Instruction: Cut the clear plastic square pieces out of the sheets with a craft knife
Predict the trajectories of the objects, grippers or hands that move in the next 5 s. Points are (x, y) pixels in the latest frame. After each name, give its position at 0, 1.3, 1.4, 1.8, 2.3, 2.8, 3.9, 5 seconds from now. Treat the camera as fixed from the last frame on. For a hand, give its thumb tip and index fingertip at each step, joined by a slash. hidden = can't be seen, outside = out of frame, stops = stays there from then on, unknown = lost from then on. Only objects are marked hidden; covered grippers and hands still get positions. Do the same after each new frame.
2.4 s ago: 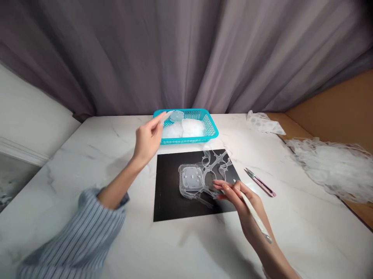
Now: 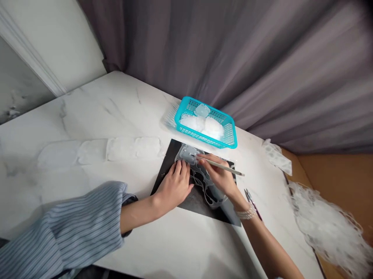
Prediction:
white craft knife: (220, 166) (212, 192) (213, 196) (206, 194) (205, 190) (246, 160) (250, 169) (251, 168)
clear plastic square piece: (189, 154) (189, 154) (189, 154) (189, 154) (190, 154) (205, 151) (202, 168) (200, 160)
left hand: (193, 182)/(190, 164) (186, 189)/(185, 172) (185, 189)/(186, 173) (187, 186)/(185, 171) (186, 186)/(183, 171) (187, 188)/(185, 168) (194, 168)/(199, 172) (187, 165)/(173, 129)
right hand: (204, 160)/(198, 157) (195, 177)/(187, 173) (196, 179)/(188, 174) (192, 177)/(184, 171) (189, 174)/(182, 169) (224, 158)/(217, 153) (231, 161)/(225, 158) (241, 159)/(225, 158)

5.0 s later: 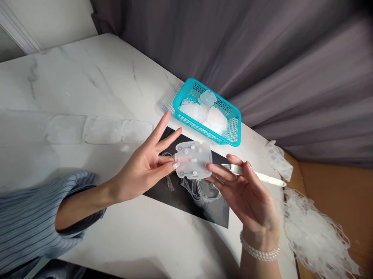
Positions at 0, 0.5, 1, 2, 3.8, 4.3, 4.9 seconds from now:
white craft knife: (256, 175) (254, 174) (251, 174) (269, 121) (326, 223) (160, 134) (301, 196)
clear plastic square piece: (194, 160) (194, 160) (194, 160) (219, 104) hidden hidden hidden
clear plastic sheet skeleton: (198, 190) (198, 190) (198, 190) (195, 180) hidden hidden hidden
clear plastic sheet of squares: (85, 129) (85, 129) (85, 129) hidden (109, 131) (114, 130) (164, 161)
left hand: (177, 161)/(165, 113) (178, 158)/(166, 117) (177, 158)/(169, 119) (169, 145)/(175, 147) (108, 141)/(107, 117) (106, 122)/(116, 119) (91, 141)/(92, 142)
right hand: (245, 162)/(226, 158) (243, 162)/(228, 159) (239, 163)/(227, 161) (249, 104)/(242, 106) (281, 184)/(261, 178) (142, 131)/(158, 128) (247, 140)/(275, 145)

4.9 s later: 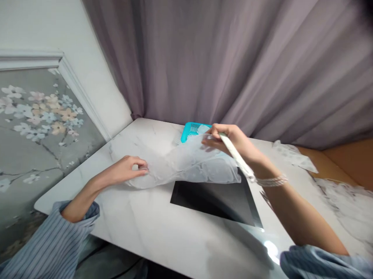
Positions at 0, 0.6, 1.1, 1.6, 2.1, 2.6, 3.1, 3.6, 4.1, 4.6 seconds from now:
white craft knife: (234, 153) (291, 206) (275, 180) (248, 185) (244, 196) (244, 204) (265, 180) (339, 191) (283, 208) (236, 211)
clear plastic sheet of squares: (184, 165) (211, 197) (210, 208) (203, 208) (203, 208) (203, 208) (206, 206) (203, 209) stops
clear plastic square piece: hidden (237, 178) (231, 178) (229, 174) (229, 174) (229, 174) (233, 172) (266, 174) (211, 173) (211, 175)
clear plastic square piece: hidden (249, 200) (249, 198) hidden hidden hidden (244, 194) stops
left hand: (148, 169)/(146, 171) (190, 212)/(195, 218) (226, 200)/(222, 195) (221, 192)/(224, 184) (221, 193)/(223, 186) (221, 193)/(222, 185) (221, 193)/(224, 183) (226, 178)/(229, 184) (211, 162)/(222, 160) (210, 159)/(222, 164)
right hand: (204, 141)/(221, 140) (267, 189)/(280, 195) (253, 173)/(243, 177) (229, 179)/(226, 182) (229, 184)/(224, 185) (228, 187)/(221, 181) (248, 174)/(244, 172) (298, 177)/(294, 173) (247, 184)/(237, 175) (224, 188)/(230, 200)

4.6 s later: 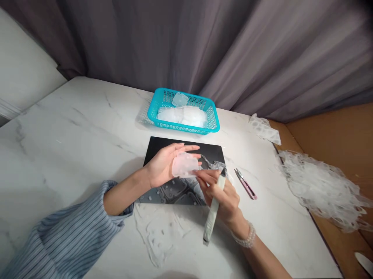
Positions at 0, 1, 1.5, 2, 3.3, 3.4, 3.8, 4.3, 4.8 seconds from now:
white craft knife: (213, 209) (254, 192) (251, 192) (254, 185) (247, 206) (245, 205) (244, 225) (235, 226) (295, 187)
clear plastic square piece: (185, 165) (197, 162) (197, 163) (194, 148) hidden hidden hidden hidden hidden
clear plastic square piece: (220, 177) (220, 177) (220, 177) (220, 177) (220, 177) (220, 177) (220, 177) (220, 177) (248, 173)
left hand: (185, 143)/(199, 149) (189, 154)/(194, 159) (185, 150)/(189, 157) (188, 146)/(189, 142) (207, 198)/(214, 188) (206, 198)/(213, 188) (205, 198)/(213, 188) stops
right hand: (200, 180)/(207, 197) (218, 164)/(231, 179) (215, 166)/(232, 179) (230, 158)/(230, 170) (224, 190)/(217, 186) (224, 189)/(217, 185) (225, 198)/(218, 192) (218, 195)/(212, 186) (271, 176)/(269, 173)

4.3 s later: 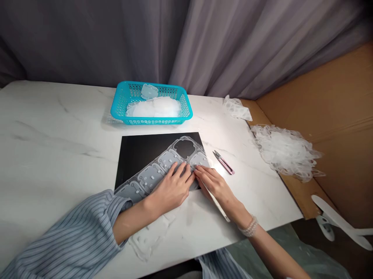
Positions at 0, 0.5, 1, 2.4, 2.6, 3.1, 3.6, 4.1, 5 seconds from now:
white craft knife: (216, 202) (261, 156) (258, 160) (224, 155) (224, 155) (223, 154) (222, 155) (224, 155) (231, 152)
clear plastic square piece: (199, 160) (224, 152) (212, 159) (181, 158) (181, 159) (178, 155) (178, 155) (179, 156) (149, 93)
left hand: (189, 187)/(194, 172) (187, 186)/(196, 172) (193, 165)/(196, 165) (170, 155)/(176, 162) (170, 154)/(177, 159) (162, 153)/(174, 148) (166, 155)/(173, 147) (164, 155)/(171, 137) (147, 95)/(145, 86)
right hand: (199, 179)/(193, 172) (243, 151)/(240, 149) (237, 153)/(231, 150) (209, 150)/(201, 148) (209, 150)/(203, 148) (219, 144)/(207, 148) (217, 144)/(205, 147) (217, 145)/(205, 147) (223, 140)/(209, 142)

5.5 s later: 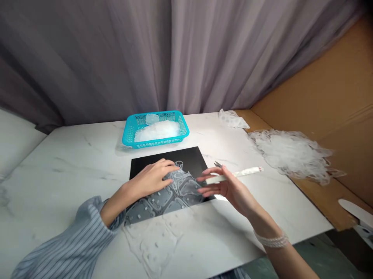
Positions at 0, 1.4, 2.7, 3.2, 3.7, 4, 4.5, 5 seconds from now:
white craft knife: (234, 174) (230, 154) (202, 182) (198, 189) (194, 211) (194, 211) (262, 156) (221, 162)
clear plastic sheet of squares: (163, 203) (169, 195) (157, 183) (157, 183) (157, 183) (157, 183) (160, 183) (154, 184)
clear plastic square piece: (191, 191) (191, 185) (181, 174) (181, 174) (181, 174) (181, 174) (225, 157) (194, 172)
left hand: (171, 175)/(180, 168) (183, 150)/(185, 144) (171, 193)/(177, 184) (171, 194)/(176, 186) (171, 194)/(176, 185) (170, 196)/(176, 187) (168, 196)/(179, 185) (176, 178)/(184, 173)
right hand: (220, 163)/(204, 172) (220, 147)/(210, 152) (182, 181)/(181, 182) (179, 184)/(178, 186) (182, 194)/(176, 193) (180, 191)/(172, 185) (236, 152)/(233, 151) (212, 158)/(206, 158)

